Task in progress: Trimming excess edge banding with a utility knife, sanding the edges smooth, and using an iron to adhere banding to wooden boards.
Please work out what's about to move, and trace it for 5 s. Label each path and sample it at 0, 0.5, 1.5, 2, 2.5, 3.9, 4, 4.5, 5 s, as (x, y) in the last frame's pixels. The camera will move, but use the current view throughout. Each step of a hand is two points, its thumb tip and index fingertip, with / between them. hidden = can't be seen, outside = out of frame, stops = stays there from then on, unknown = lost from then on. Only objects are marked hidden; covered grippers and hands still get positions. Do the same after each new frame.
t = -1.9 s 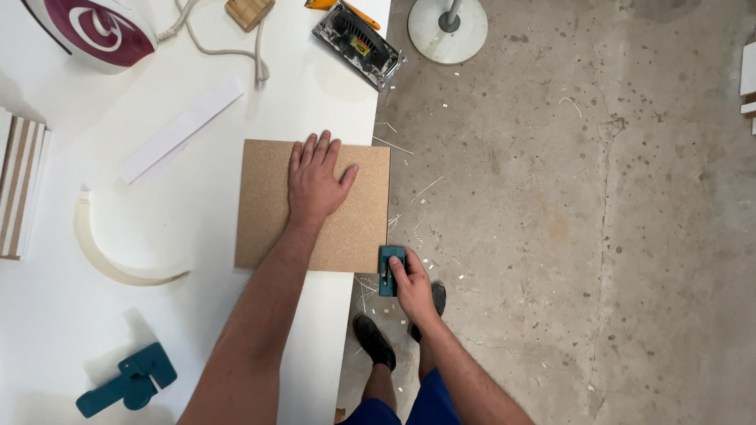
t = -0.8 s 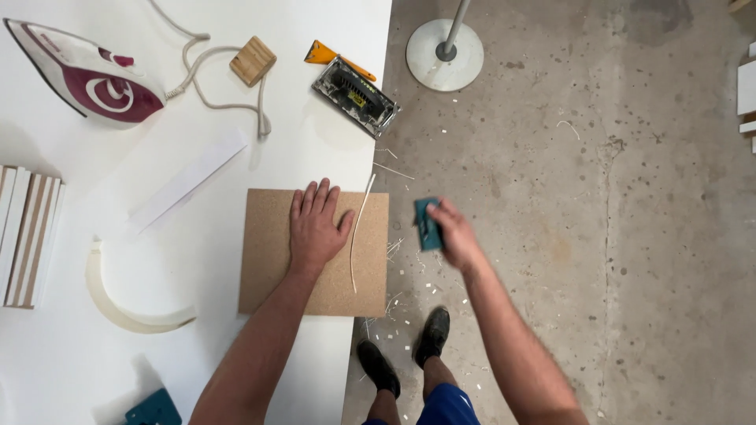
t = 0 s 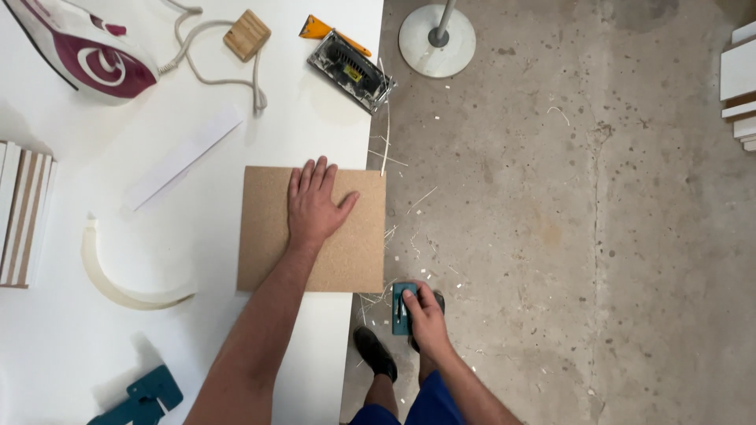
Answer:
small teal edge trimmer: (404, 308) (388, 297) (409, 121) (296, 115) stops
black hand sanding block: (351, 72) (351, 72) (351, 72) (351, 72) (351, 72) (382, 272) (383, 260) (387, 213) (386, 176)
left hand: (357, 189)/(334, 162) (359, 193)/(335, 165) (358, 194)/(335, 167) (356, 193)/(333, 163) (356, 191)/(333, 165) (332, 169)/(326, 156) stops
right hand: (406, 287)/(402, 281) (388, 282)/(387, 276) (404, 126)/(420, 107) (305, 127)/(314, 108) (409, 138)/(412, 135) (390, 253)/(391, 246) (391, 246)/(392, 238) (395, 206)/(398, 200) (398, 178)/(398, 174)

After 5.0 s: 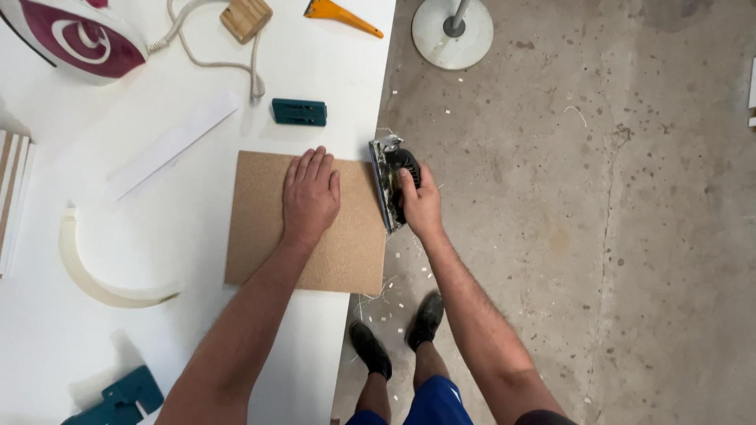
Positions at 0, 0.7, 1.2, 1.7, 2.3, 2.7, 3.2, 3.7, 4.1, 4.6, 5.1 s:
black hand sanding block: (393, 182) (383, 240) (389, 183) (394, 230) (386, 233) (381, 241) (391, 184) (394, 211) (387, 205) (378, 274) (355, 72)
right hand: (407, 185)/(407, 180) (390, 239)/(395, 234) (394, 181)/(400, 180) (401, 223)/(403, 220) (395, 230)/(399, 232) (384, 237)/(392, 237) (394, 181)/(402, 183) (400, 206)/(400, 210) (392, 201)/(398, 201) (382, 258)/(388, 251) (355, 62)/(359, 50)

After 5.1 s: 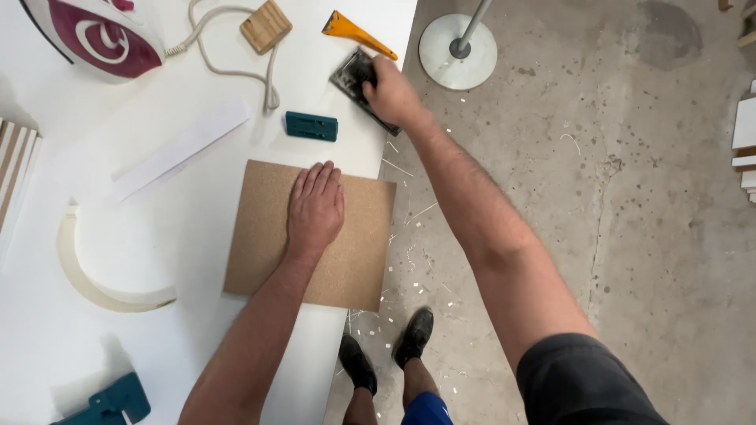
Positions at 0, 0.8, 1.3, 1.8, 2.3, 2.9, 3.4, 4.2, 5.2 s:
square brown fiberboard panel: (312, 235) (313, 234) (313, 238) (314, 238) (316, 237) (315, 240) (316, 236) (259, 248) (229, 221)
left hand: (339, 188)/(337, 168) (338, 187)/(336, 173) (340, 190)/(337, 175) (341, 189)/(338, 174) (343, 191)/(340, 176) (342, 192)/(338, 176) (384, 232)/(366, 202) (246, 265)/(241, 237) (191, 302)/(195, 290)
right hand: (370, 80)/(375, 69) (375, 265)/(378, 269) (379, 298)/(380, 301) (390, 208)/(393, 211) (391, 185)/(392, 181) (382, 239)/(372, 249) (467, 384)/(471, 398) (307, 259)/(268, 231) (249, 84)/(235, 85)

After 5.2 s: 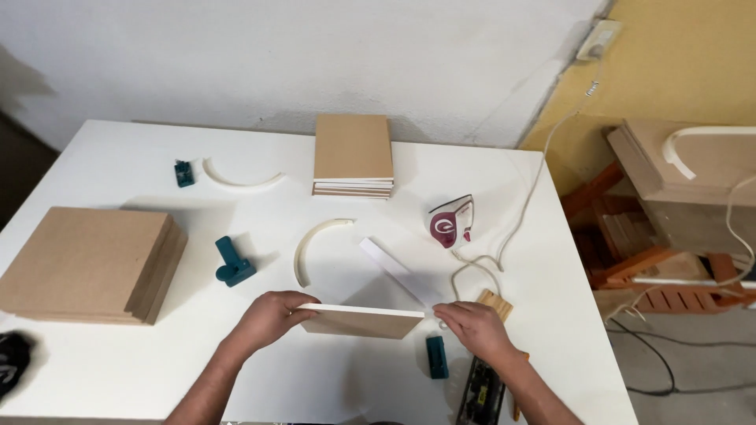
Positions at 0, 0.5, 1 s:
square brown fiberboard panel: (360, 321) (364, 249) (350, 139)
left hand: (315, 313)/(320, 311) (330, 305)/(346, 289) unknown
right hand: (438, 318)/(435, 310) (391, 272)/(383, 260) (359, 155)/(362, 156)

